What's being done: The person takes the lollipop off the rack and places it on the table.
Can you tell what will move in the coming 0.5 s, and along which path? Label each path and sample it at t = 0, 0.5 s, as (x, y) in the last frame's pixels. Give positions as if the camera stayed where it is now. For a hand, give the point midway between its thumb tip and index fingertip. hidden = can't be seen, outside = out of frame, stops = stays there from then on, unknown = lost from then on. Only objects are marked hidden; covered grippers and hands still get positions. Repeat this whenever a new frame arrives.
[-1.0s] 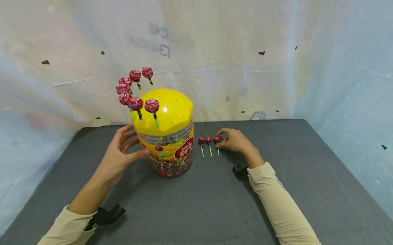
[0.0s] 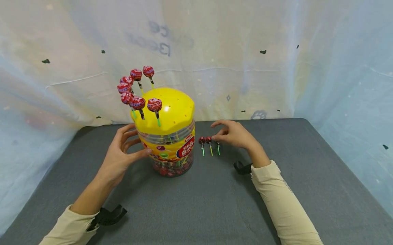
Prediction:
right hand: (209, 133) (196, 134)

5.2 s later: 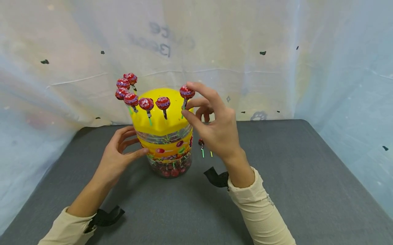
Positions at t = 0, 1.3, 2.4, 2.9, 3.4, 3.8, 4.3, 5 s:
red lollipop with green stick: (186, 97) (211, 114) (222, 123) (225, 128) (224, 133) (224, 138) (225, 142) (225, 142)
right hand: (184, 100) (207, 116) (218, 124) (220, 129) (221, 134) (221, 139) (222, 142) (222, 142)

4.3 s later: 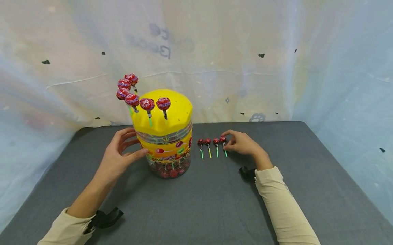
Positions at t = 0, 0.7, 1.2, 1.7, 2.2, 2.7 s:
right hand: (220, 143) (221, 143) (222, 143) (219, 138) (196, 138) (193, 140)

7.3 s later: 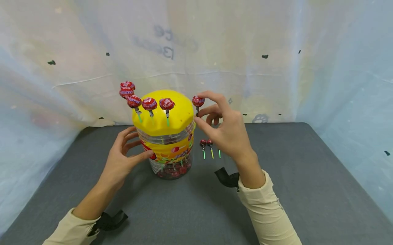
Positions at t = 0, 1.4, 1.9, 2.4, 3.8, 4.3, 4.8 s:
red lollipop with yellow stick: (198, 105) (235, 127) (235, 134) (235, 138) (236, 144) stops
right hand: (194, 109) (232, 128) (231, 136) (232, 139) (233, 144) stops

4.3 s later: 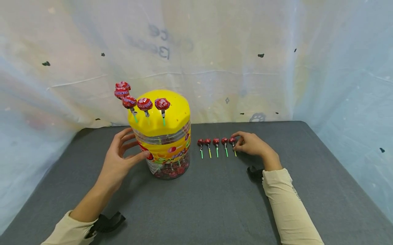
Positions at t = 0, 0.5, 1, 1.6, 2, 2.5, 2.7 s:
right hand: (231, 143) (231, 143) (230, 143) (229, 135) (213, 131) (191, 140) (189, 139)

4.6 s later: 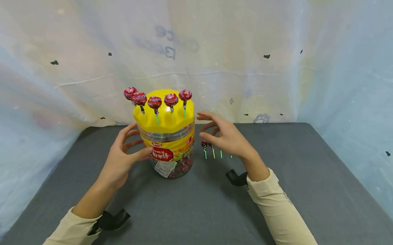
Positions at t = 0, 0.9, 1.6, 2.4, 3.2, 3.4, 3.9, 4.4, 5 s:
red lollipop with green stick: (185, 99) (184, 101) (189, 97) (193, 98) (208, 125) (208, 130) (208, 132) (208, 139) (207, 148)
right hand: (195, 124) (180, 102) (184, 97) (189, 100) (202, 125) (203, 131) (204, 132) (204, 139) (204, 150)

